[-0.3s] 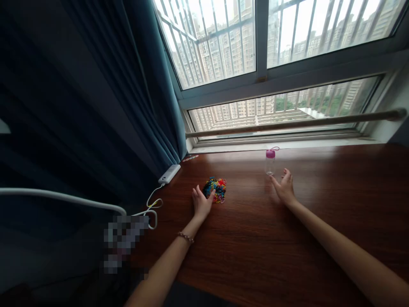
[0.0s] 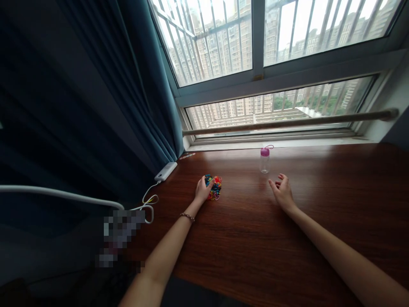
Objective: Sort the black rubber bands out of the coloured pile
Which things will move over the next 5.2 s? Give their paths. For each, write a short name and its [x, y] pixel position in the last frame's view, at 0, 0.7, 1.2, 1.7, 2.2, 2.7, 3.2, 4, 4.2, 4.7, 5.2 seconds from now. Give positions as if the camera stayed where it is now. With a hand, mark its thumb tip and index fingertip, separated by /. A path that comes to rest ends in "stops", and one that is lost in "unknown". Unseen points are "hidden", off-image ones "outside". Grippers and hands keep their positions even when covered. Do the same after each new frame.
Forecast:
pile of coloured rubber bands: [213, 187] [240, 185] [238, 186] [244, 179] [242, 182] [251, 181] [246, 181] [248, 178] [247, 178] [249, 179] [246, 183]
left hand: [213, 180]/[206, 176] [244, 178]/[241, 170] [236, 207]/[221, 186] [253, 185]/[239, 165] [223, 175]/[216, 172] [252, 176]/[249, 167] [245, 198]/[236, 177] [251, 185]/[247, 171] [252, 186]/[250, 176] [247, 179]/[244, 176] [240, 174]/[238, 171]
right hand: [270, 181]/[279, 174] [269, 182]/[276, 175] [268, 182]/[274, 176] [268, 182]/[274, 176] [266, 182]/[270, 177] [266, 182]/[271, 176] [252, 198]/[248, 185] [251, 178]/[248, 177] [249, 180]/[245, 178] [255, 178]/[252, 180] [241, 175]/[241, 171]

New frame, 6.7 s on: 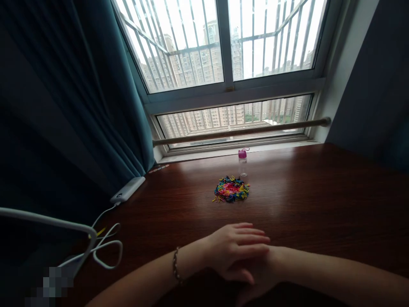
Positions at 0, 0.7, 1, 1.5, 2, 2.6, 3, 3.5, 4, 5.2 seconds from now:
clear bottle with pink lid: [243, 163] [243, 163] [243, 163] [243, 163] [261, 162] stops
left hand: [256, 289]/[271, 252] [257, 296]/[272, 257] [229, 218]/[234, 200] [229, 201]/[223, 182] [229, 200]/[224, 183] [227, 198]/[231, 194] [227, 200]/[232, 200] [228, 199]/[231, 199] [227, 198]/[230, 193] [214, 187]/[215, 184]
right hand: [241, 305]/[225, 276] outside/[214, 280] [240, 213]/[232, 201] [240, 174]/[253, 161] [255, 171]/[265, 161] [263, 167]/[273, 162] [255, 170]/[271, 161] [256, 171]/[269, 160] [256, 171]/[269, 161] [263, 166]/[271, 161]

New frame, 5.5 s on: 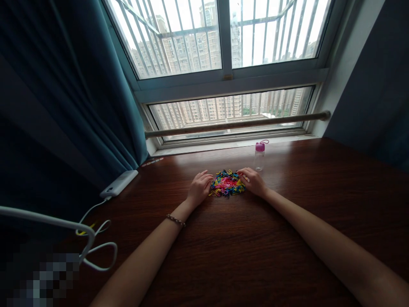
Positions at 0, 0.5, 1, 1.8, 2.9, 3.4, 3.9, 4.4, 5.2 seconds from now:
black rubber band: hidden hidden hidden hidden hidden hidden [243, 173] [240, 200] [240, 213]
left hand: [212, 182]/[216, 180] [217, 185]/[220, 179] [218, 186]/[220, 179] [212, 180]/[215, 181] [216, 183]/[220, 178] [214, 181]/[219, 181] [210, 180]/[209, 175] [208, 180]/[209, 176] [211, 182]/[211, 182]
right hand: [240, 176]/[237, 175] [236, 181]/[230, 176] [239, 176]/[234, 169] [239, 175]/[236, 164] [243, 170]/[240, 173] [244, 170]/[241, 173] [244, 171]/[242, 172] [241, 198]/[239, 198] [238, 178]/[232, 173]

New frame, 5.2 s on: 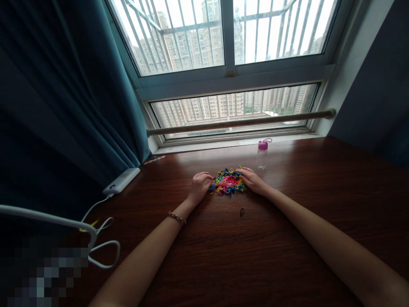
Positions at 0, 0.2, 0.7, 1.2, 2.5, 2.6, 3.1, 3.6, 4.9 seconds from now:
black rubber band: hidden hidden hidden [246, 172] [246, 220] stops
left hand: [213, 181]/[213, 180] [212, 180]/[212, 179] [210, 179]/[212, 178] [212, 179]/[212, 178] [211, 188]/[210, 187] [211, 187]/[210, 187] [209, 182]/[208, 183] [208, 184]/[208, 181] [230, 198]/[231, 198]
right hand: [240, 177]/[234, 172] [238, 180]/[232, 175] [246, 170]/[241, 169] [245, 173]/[245, 171] [243, 173]/[241, 172] [244, 175]/[240, 173] [244, 176]/[239, 176] [244, 176]/[239, 176] [245, 173]/[244, 174]

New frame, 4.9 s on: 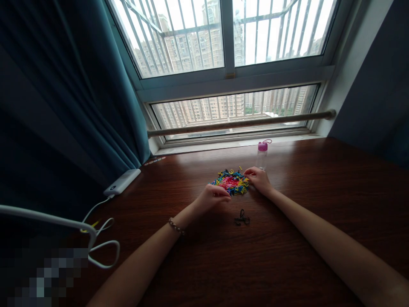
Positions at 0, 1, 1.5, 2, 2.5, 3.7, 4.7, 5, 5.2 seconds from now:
black rubber band: hidden [207, 185] [239, 213] [241, 229] stops
left hand: [230, 199]/[230, 199] [209, 185]/[207, 186] [238, 215]/[237, 214] [229, 200]/[229, 203] [225, 195]/[227, 194] [217, 187]/[220, 184] [241, 214]/[245, 209] [226, 193]/[229, 188] [215, 179]/[216, 175]
right hand: [245, 174]/[244, 175] [242, 204]/[237, 204] [235, 193]/[238, 192] [234, 190]/[234, 191] [235, 183]/[234, 184] [234, 179]/[234, 180] [242, 178]/[237, 177] stops

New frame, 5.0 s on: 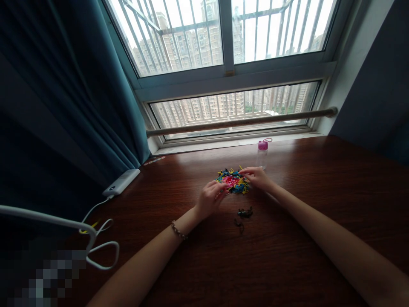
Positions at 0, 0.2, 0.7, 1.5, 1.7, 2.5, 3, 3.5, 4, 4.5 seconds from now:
black rubber band: [240, 173] [240, 175] [269, 260] stops
black rubber band: hidden hidden hidden [214, 169] [218, 180] [233, 206] stops
black rubber band: hidden hidden hidden hidden hidden [243, 177] [253, 224] stops
left hand: [226, 193]/[229, 187] [214, 179]/[215, 174] [221, 182]/[223, 176] [215, 178]/[216, 172] [221, 183]/[220, 184] [220, 185]/[219, 183] [225, 188]/[224, 188] [228, 191]/[226, 192] [241, 217]/[238, 216] [220, 183]/[222, 175]
right hand: [242, 175]/[238, 174] [242, 176]/[239, 175] [241, 168]/[238, 170] [247, 167]/[243, 168] [245, 170]/[246, 170] [244, 176]/[242, 173] [241, 184]/[238, 185] [248, 176]/[244, 176] [249, 174]/[246, 173] [247, 175]/[244, 170]

